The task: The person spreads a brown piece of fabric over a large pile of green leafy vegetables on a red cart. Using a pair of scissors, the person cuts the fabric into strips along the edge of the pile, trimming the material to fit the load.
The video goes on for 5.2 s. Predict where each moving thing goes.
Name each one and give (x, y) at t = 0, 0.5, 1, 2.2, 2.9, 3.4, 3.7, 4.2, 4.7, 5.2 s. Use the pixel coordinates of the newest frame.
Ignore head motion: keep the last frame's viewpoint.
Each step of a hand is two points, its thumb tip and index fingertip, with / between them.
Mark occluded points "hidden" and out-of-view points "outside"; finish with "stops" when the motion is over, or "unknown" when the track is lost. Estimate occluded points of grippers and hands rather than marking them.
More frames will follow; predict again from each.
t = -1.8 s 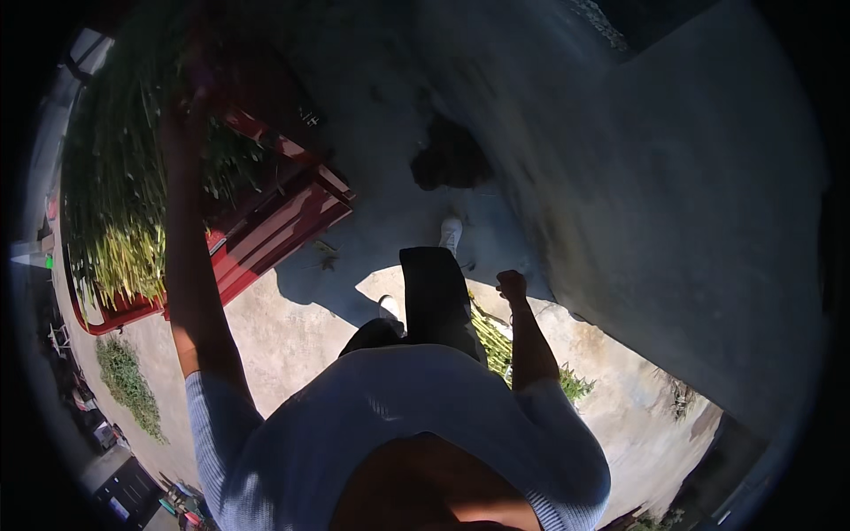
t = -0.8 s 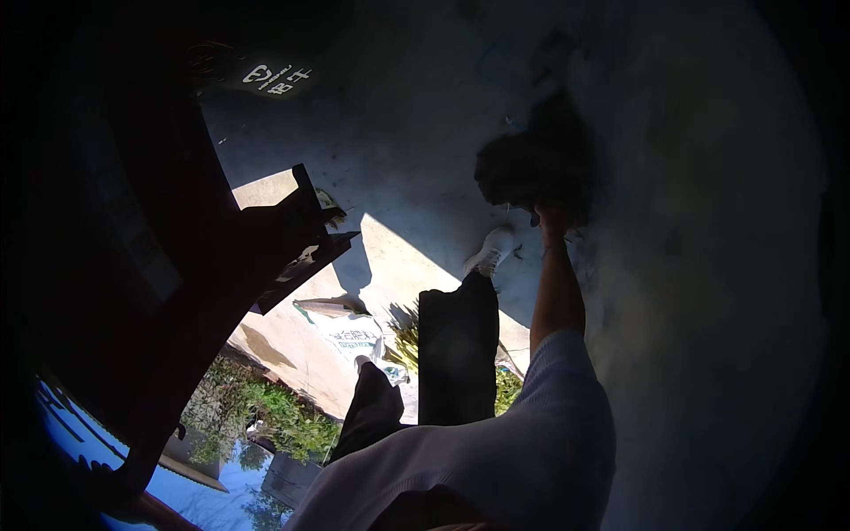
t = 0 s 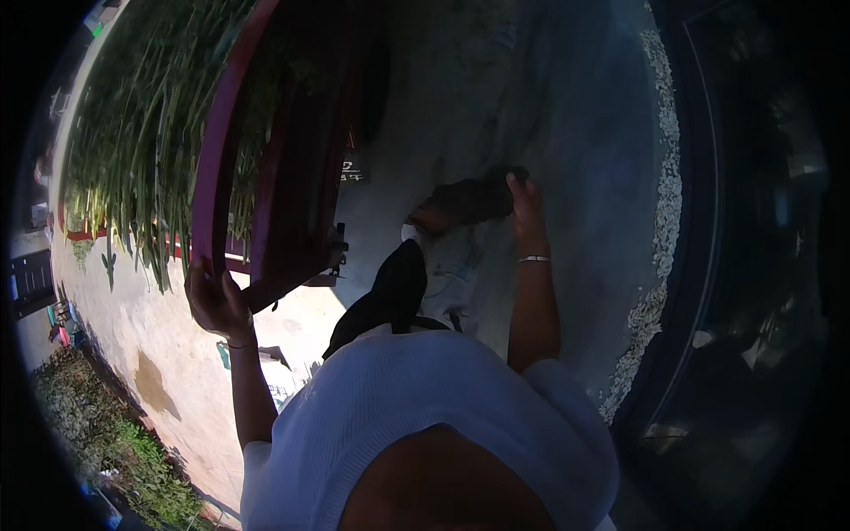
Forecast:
brown fabric: (467, 202) outside outside hidden hidden outside outside outside outside outside
left hand: (222, 270)/(195, 260) (277, 130)/(243, 125) outside unknown
right hand: (510, 174)/(504, 174) outside unknown

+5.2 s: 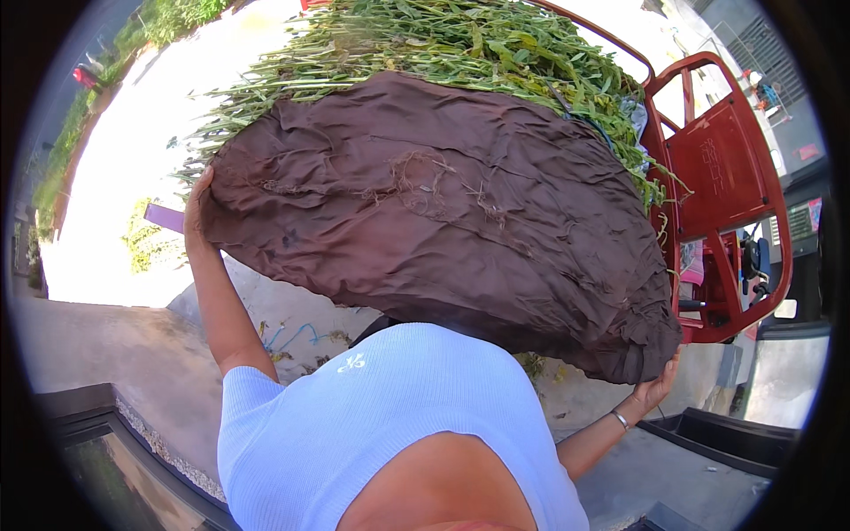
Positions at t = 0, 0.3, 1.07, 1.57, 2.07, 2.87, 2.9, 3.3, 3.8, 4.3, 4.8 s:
brown fabric: (445, 219) (446, 222) (341, 184) (308, 195) (330, 199) (357, 202) (355, 201) (359, 201) (361, 197) (386, 200) (378, 186)
left hand: (205, 167)/(231, 159) (220, 167)/(222, 149) (226, 170)/(246, 165) (236, 155)/(258, 154) (239, 168)/(248, 163) (233, 151)/(241, 154) (234, 154)/(241, 156) (246, 185)/(238, 171) (247, 171)/(231, 155) (294, 124)/(287, 100) (269, 105)/(266, 99)
right hand: (670, 362)/(677, 344) (682, 301)/(692, 267) (219, 232)/(215, 192) (209, 280)/(195, 255) (485, 226)/(507, 237) (550, 210)/(548, 228) (550, 211)/(547, 230) (545, 251)/(552, 263) (540, 175)/(555, 182) (544, 149)/(556, 150) (574, 144)/(570, 143)

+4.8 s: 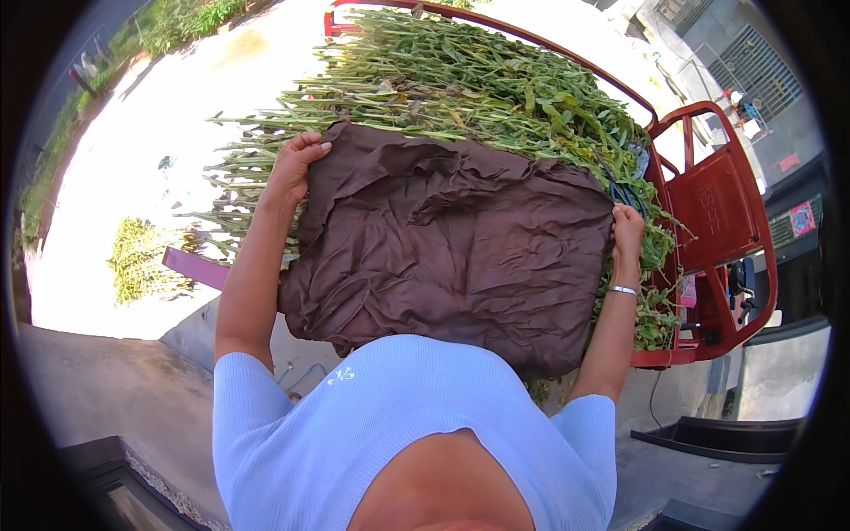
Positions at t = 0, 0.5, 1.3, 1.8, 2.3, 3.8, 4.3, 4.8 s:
brown fabric: (449, 246) (436, 253) (408, 222) (408, 223) (404, 225) (446, 229) stops
left hand: (325, 146)/(320, 138) (322, 145)/(324, 138) (317, 146)/(327, 137) (316, 136)/(327, 129) (327, 148)/(325, 143) (308, 169)/(324, 157) (320, 155)/(319, 153) (320, 150)/(324, 138)
right hand: (613, 205)/(608, 203) (585, 206)/(586, 184) (413, 67)/(419, 52) (379, 129)/(368, 129) (345, 128)/(346, 114) (575, 159)/(578, 164) (597, 156)/(600, 167) (607, 147)/(601, 155)

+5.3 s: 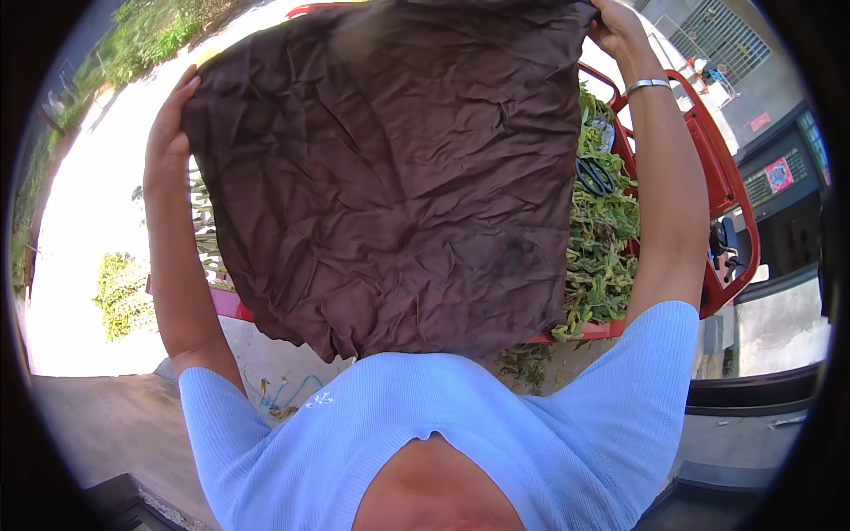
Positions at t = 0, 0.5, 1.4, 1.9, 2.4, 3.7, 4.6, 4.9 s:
brown fabric: (392, 173) (285, 24) (367, 196) (386, 213) (378, 223) (412, 216) (404, 226) (403, 224)
left hand: (189, 76)/(192, 63) (100, 67)/(98, 32) (401, 327)/(409, 316) (396, 342)/(403, 332) (374, 362)/(379, 353) (339, 350)/(344, 358) (338, 342)/(343, 350) (344, 360)/(346, 362)
right hand: outside outside (500, 268)/(514, 255) (517, 347)/(528, 340) (478, 393)/(479, 384) (576, 157)/(571, 150) (576, 164)/(573, 159) (576, 167)/(572, 162)

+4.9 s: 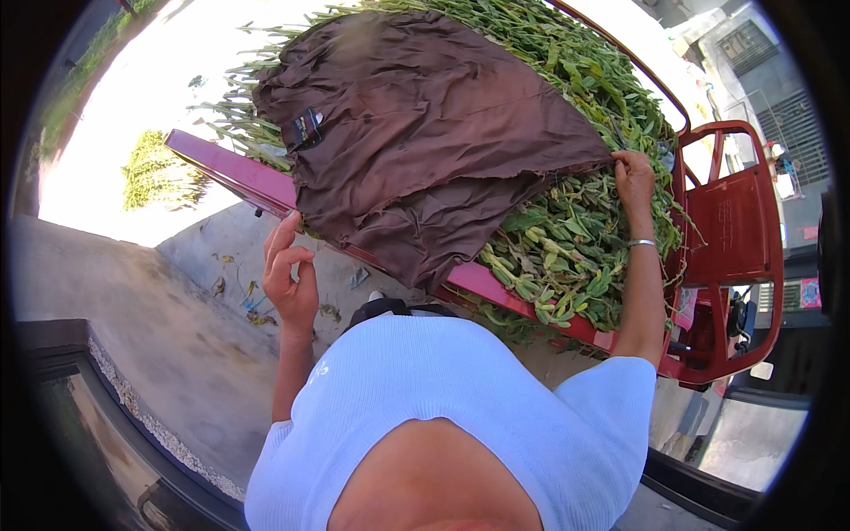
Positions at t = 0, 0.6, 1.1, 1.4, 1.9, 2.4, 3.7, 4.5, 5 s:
brown fabric: (418, 139) (420, 137) (423, 150) (428, 154) (431, 165) (443, 161) (431, 124) (416, 114) (413, 114)
blue-handled scissors: (627, 152) (627, 152) (627, 152) (627, 152) (627, 152) (627, 152) (686, 199) (412, 248) (381, 231)
left hand: (308, 248)/(308, 249) (395, 260)/(387, 262) (381, 295)/(386, 281) (407, 308)/(411, 273) (402, 335)/(403, 311) (370, 344)/(375, 328) (388, 204)/(391, 186) (445, 188)/(446, 180) (456, 190)/(462, 183)
right hand: (619, 161)/(617, 155) (618, 157)/(615, 149) (619, 158)/(616, 150) (618, 158)/(616, 151) (618, 159)/(615, 152) (616, 163)/(618, 160) (662, 203)/(683, 188) (419, 257)/(433, 244) (413, 214)/(415, 229)

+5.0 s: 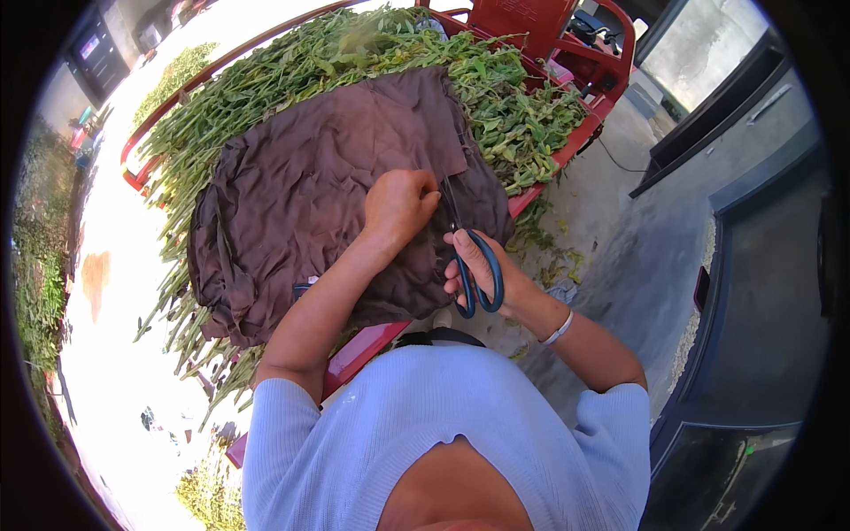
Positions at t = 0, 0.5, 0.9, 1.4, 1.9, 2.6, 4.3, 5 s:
brown fabric: (345, 199) (340, 199) (343, 195) (350, 193) (355, 192) stops
blue-handled scissors: (469, 255) (468, 258) (471, 252) (468, 254) (474, 252) (477, 256) (483, 248) (548, 172)
right hand: (457, 229)/(447, 243) (458, 230)/(446, 247) (459, 228)/(447, 246) (457, 235)/(445, 248) (462, 231)/(450, 249) (471, 231)/(452, 248) (478, 221)/(461, 247) (541, 181)/(549, 156)

